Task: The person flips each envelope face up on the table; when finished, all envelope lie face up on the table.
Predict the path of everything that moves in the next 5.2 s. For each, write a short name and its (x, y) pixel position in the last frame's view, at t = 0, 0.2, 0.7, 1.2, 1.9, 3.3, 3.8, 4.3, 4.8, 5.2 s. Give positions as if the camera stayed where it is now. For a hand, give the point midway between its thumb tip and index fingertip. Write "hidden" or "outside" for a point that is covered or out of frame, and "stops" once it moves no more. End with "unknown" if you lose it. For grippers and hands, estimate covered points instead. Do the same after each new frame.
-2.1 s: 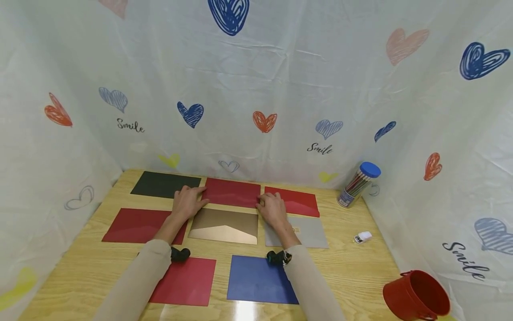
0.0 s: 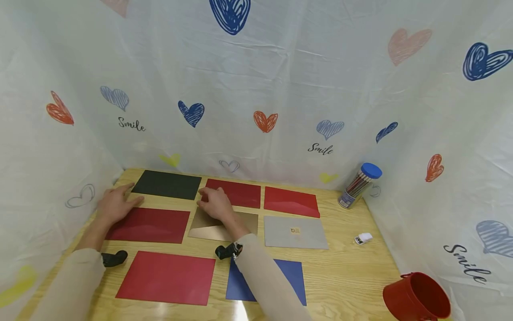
left hand: (132, 191) (130, 193) (133, 191) (130, 192) (124, 191) (122, 188) (125, 188) (125, 192) (124, 192) (121, 188)

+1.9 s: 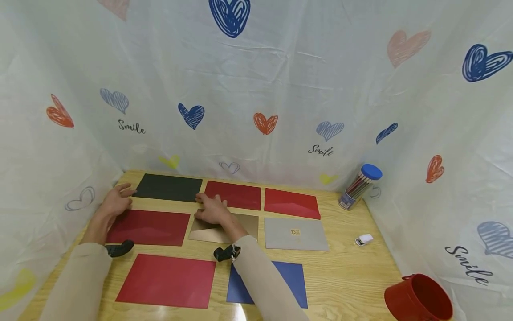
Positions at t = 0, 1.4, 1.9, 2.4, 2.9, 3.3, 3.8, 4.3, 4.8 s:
left hand: (124, 193) (122, 191) (125, 190) (125, 194) (124, 195) (121, 190) (123, 186) (129, 185) (137, 187)
right hand: (190, 205) (191, 204) (188, 206) (190, 203) (191, 200) (187, 195) (187, 192) (189, 193) (190, 195)

